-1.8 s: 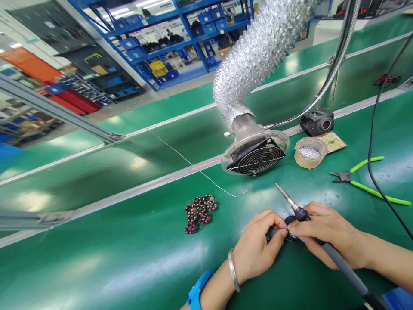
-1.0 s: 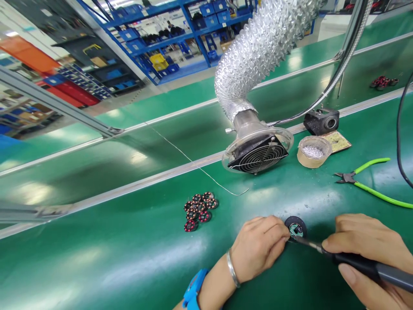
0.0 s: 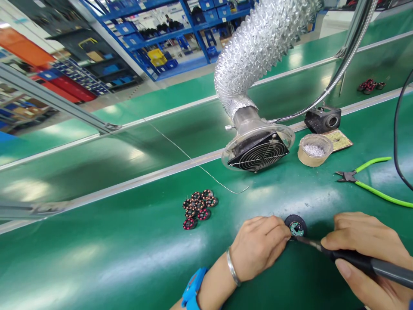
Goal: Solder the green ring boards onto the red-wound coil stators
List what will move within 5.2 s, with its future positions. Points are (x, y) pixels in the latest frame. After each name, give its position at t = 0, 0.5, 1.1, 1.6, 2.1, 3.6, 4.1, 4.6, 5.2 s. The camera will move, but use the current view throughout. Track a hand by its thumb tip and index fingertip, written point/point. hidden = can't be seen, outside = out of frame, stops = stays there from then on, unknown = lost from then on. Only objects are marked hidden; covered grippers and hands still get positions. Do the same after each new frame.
soldering iron: (358, 261) (358, 261) (322, 244) (325, 246) (324, 243) (357, 246) (353, 250) (348, 240) (343, 230)
left hand: (287, 237)/(290, 237) (287, 236)/(290, 236) (286, 240)/(288, 239) (282, 240)/(283, 243) (290, 239)/(285, 246) (290, 237)/(288, 243) (289, 239)/(289, 244) (290, 240)/(289, 245) (301, 246)/(292, 230)
right hand: (344, 259)/(325, 254) (341, 257)/(323, 254) (304, 231)/(287, 230) (305, 231)/(290, 230) (305, 232)/(290, 231) (339, 248)/(320, 238) (335, 242)/(326, 252) unknown

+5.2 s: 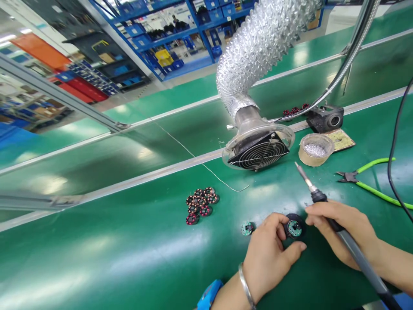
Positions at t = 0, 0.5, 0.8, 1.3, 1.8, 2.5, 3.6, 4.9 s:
soldering iron: (339, 229) (318, 238) (318, 239) (318, 245) (349, 250) (348, 250) (347, 227) (306, 238)
left hand: (299, 244)/(290, 228) (289, 237)/(286, 233) (287, 234)/(289, 244) (283, 239)/(286, 249) (284, 238)/(287, 249) (284, 238)/(287, 248) (285, 237)/(290, 243) (284, 240)/(286, 241)
right hand: (315, 221)/(305, 214) (301, 227)/(289, 226) (303, 230)/(290, 232) (306, 241)/(287, 238) (338, 250)/(320, 244) (336, 242)/(322, 248) (321, 213)/(311, 209) (297, 233)/(280, 235)

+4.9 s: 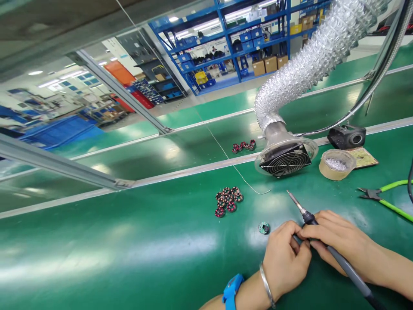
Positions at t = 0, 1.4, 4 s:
soldering iron: (326, 244) (345, 237) (369, 147)
green ring board on coil stator: hidden (315, 232) (223, 143)
left hand: (302, 245)/(305, 246) (309, 245)/(319, 237) (233, 139)/(227, 143)
right hand: (317, 239)/(300, 238) (328, 239)/(319, 232) (354, 145)/(354, 141)

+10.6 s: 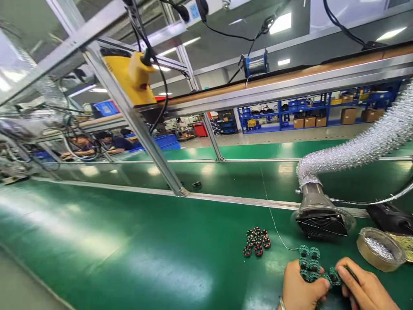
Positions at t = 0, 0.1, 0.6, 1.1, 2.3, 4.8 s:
panel of green ring boards: (306, 263) (306, 265) (308, 263) (311, 263) (321, 286) (314, 269)
strip of green ring boards: (333, 276) (334, 277) (331, 279) (335, 277) (345, 307) hidden
left hand: (334, 284)/(319, 273) (333, 281)/(318, 272) (335, 279)/(322, 274) (331, 282)/(327, 281) (314, 255)/(326, 293) (327, 281)/(318, 267)
right hand: (338, 270)/(336, 282) (337, 270)/(336, 278) (330, 269)/(327, 278) (332, 274)/(324, 272) (340, 258)/(334, 280) (328, 273)/(332, 286)

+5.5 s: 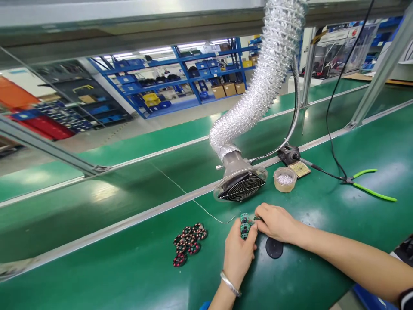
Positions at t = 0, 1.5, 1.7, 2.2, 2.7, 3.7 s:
panel of green ring boards: (245, 226) hidden (252, 229) (257, 220) (255, 224) (268, 228)
right hand: (254, 224)/(256, 218) (250, 235)/(251, 229) (253, 220)/(253, 223) (252, 227)/(252, 220) (257, 224)/(257, 219) unknown

